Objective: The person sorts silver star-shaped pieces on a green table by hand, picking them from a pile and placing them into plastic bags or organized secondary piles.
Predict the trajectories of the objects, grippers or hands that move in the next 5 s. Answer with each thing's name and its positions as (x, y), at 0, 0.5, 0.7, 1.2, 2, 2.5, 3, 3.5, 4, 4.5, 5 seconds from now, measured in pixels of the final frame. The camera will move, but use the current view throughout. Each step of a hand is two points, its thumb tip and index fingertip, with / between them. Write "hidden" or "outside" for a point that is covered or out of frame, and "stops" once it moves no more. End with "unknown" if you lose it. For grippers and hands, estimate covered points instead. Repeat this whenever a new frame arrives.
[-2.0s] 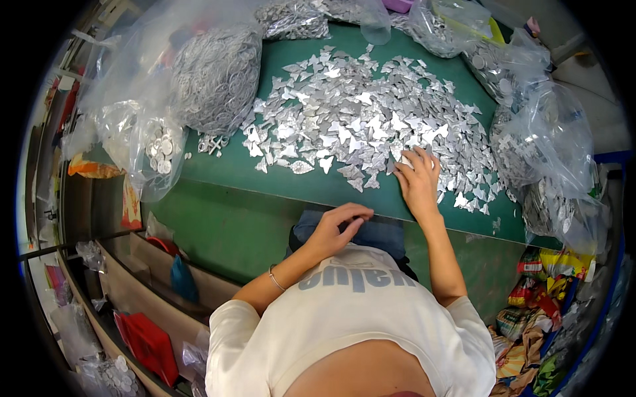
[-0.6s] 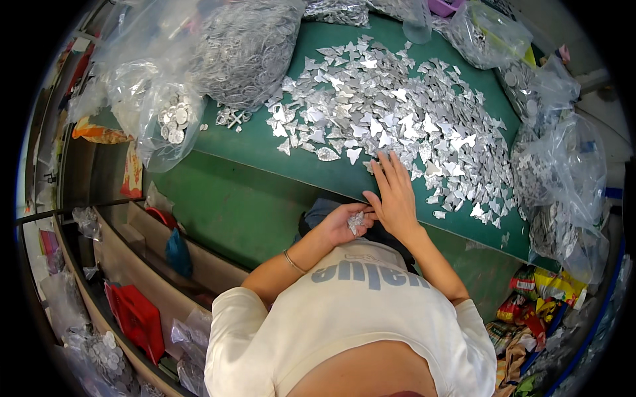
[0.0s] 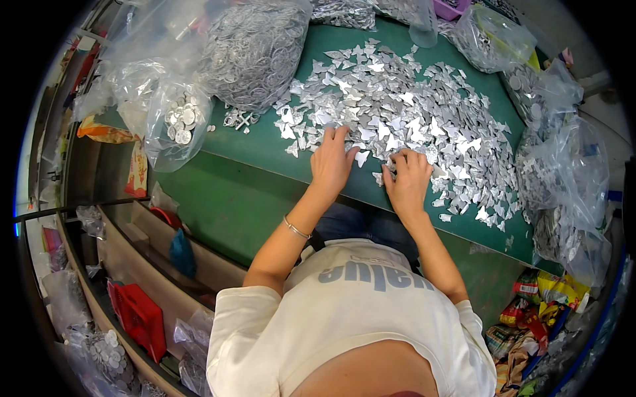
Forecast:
left hand: (355, 147)/(348, 135) (326, 128)/(328, 132) (287, 103)/(287, 104) outside (361, 133)/(354, 101) (342, 135)/(348, 118) (369, 133)/(381, 118) (364, 119)/(369, 96) (355, 93)/(361, 81) (364, 139)/(374, 125) (361, 120)/(359, 112)
right hand: (387, 168)/(393, 156) (380, 163)/(386, 143) (384, 164)/(387, 145) (385, 161)/(387, 145) (412, 132)/(411, 123) (399, 161)/(397, 144) (400, 116)/(400, 94) (439, 126)/(446, 102) (428, 117)/(431, 105) (442, 149)/(448, 132) (406, 160)/(419, 136)

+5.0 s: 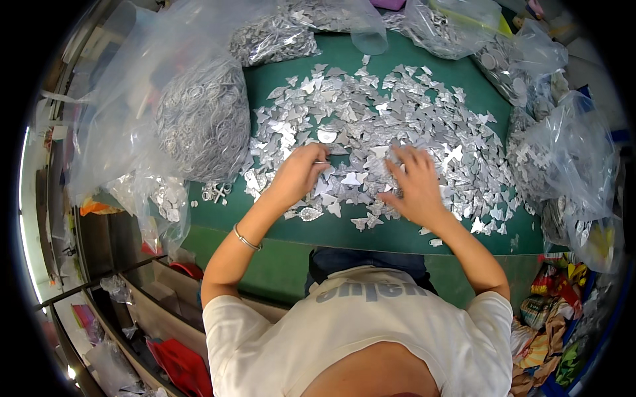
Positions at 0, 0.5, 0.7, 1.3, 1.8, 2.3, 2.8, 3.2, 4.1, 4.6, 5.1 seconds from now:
stack of round silver medallions: hidden hidden hidden hidden hidden hidden hidden hidden hidden (273, 179) (286, 226)
left hand: (326, 164)/(321, 158) (386, 148)/(395, 139) (367, 145)/(389, 132) (366, 166)/(383, 147) (364, 154)/(374, 142) (340, 139)/(342, 138) (307, 203)/(312, 195) (318, 207)/(323, 195) (325, 156)/(315, 154) (266, 160)/(275, 159) (280, 203)/(295, 204)
right hand: (383, 193)/(391, 163) (422, 175)/(419, 153) (443, 161)/(445, 141) (396, 203)/(403, 169) (393, 210)/(392, 194) (393, 157)/(399, 145) (388, 143)/(392, 131) (387, 138)/(383, 127) (342, 158)/(348, 144) (363, 132)/(371, 130) (382, 145)/(375, 146)

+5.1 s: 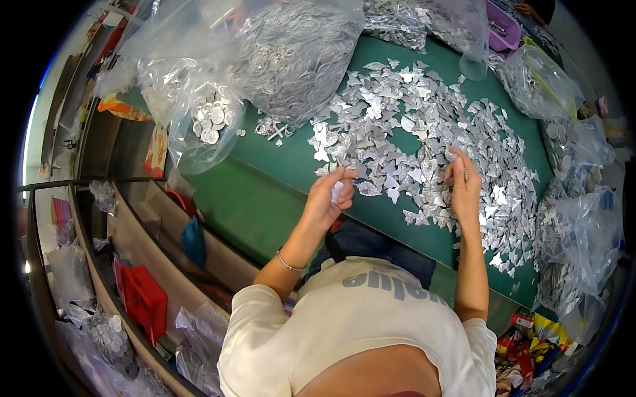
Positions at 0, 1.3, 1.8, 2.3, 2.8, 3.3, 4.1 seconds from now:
stack of round silver medallions: (337, 192) hidden hidden hidden hidden hidden (489, 207)
left hand: (340, 168)/(354, 174) (403, 165)/(411, 147) (456, 193)/(471, 183) (474, 179)/(479, 174) (479, 159)/(486, 146) (477, 166)/(487, 165) (494, 206)/(487, 211)
right hand: (458, 157)/(447, 155) (466, 182)/(470, 163) (490, 211)/(493, 192) (505, 197)/(505, 189) (494, 192)/(499, 191) (500, 195)/(502, 192) (502, 201)/(499, 201)

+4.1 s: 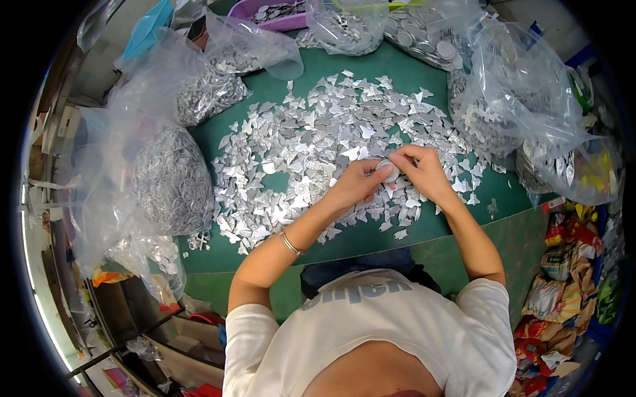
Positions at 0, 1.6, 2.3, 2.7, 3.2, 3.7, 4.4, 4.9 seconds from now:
stack of round silver medallions: (388, 171) (393, 194) (398, 161) (370, 167) hidden hidden hidden (323, 208)
left hand: (388, 168)/(390, 174) (389, 189)/(401, 186) (394, 157)/(403, 154) (369, 158)/(370, 157) (357, 168)/(356, 162) (388, 157)/(384, 153) (371, 136)/(369, 136) (324, 207)/(329, 200)
right hand: (396, 154)/(396, 155) (395, 118)/(401, 113) (388, 97)/(392, 95) (355, 104)/(361, 94) (345, 88)/(350, 88) (365, 78)/(369, 78) (395, 126)/(389, 121) (473, 157)/(461, 145)

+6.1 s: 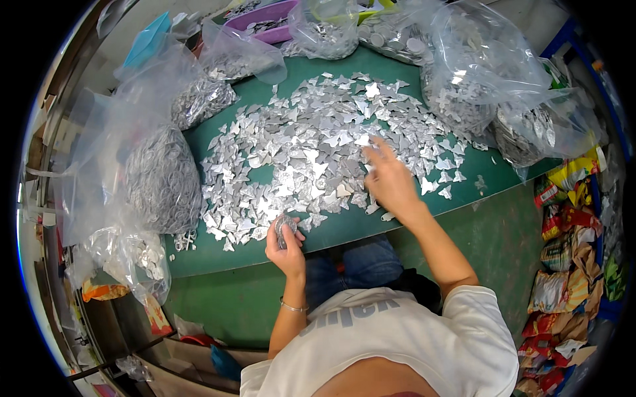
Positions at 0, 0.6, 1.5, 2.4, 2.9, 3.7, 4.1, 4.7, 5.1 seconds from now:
handful of small silver charms: hidden (422, 129) (409, 112) (396, 130) (361, 124) (383, 113) (375, 104) (392, 139) (384, 145)
right hand: (376, 172)/(371, 153) (420, 132)/(420, 128) (405, 115)/(399, 107) (389, 135)/(386, 128) (360, 133)/(360, 123) (382, 111)/(379, 103) (372, 109)/(377, 102) (390, 144)/(399, 137) (377, 155)/(386, 141)

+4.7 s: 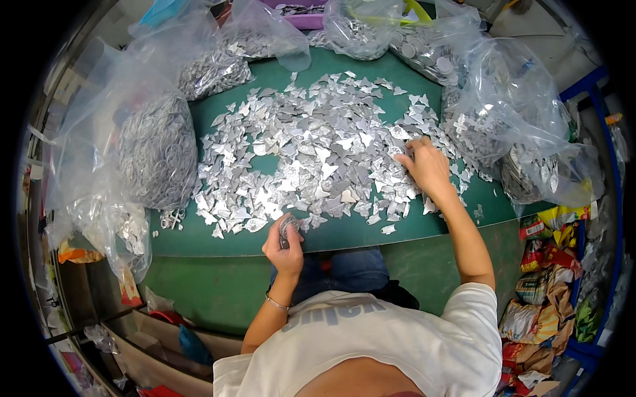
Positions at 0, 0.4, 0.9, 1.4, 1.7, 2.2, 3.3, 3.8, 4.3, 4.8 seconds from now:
stack of round silver medallions: (287, 230) (286, 229) (285, 230) (285, 229) (282, 231) (280, 230) (285, 228) (302, 220) (299, 215) (271, 206)
handful of small silver charms: (403, 152) (395, 156) (416, 148) (413, 146) (452, 151) (532, 169) (416, 201) (361, 188) hidden hidden
left hand: (290, 224)/(288, 213) (289, 223)/(287, 213) (287, 223)/(285, 213) (287, 223)/(285, 213) (285, 223)/(283, 213) (282, 222)/(281, 213) (291, 221)/(289, 212) (306, 216)/(301, 207) (303, 209)/(296, 200) (271, 211)/(275, 195)
right hand: (401, 157)/(410, 152) (387, 165)/(398, 153) (411, 151)/(411, 143) (408, 155)/(407, 138) (402, 157)/(403, 143) (519, 157)/(529, 155) (424, 177)/(417, 174) (352, 158)/(346, 158) unknown

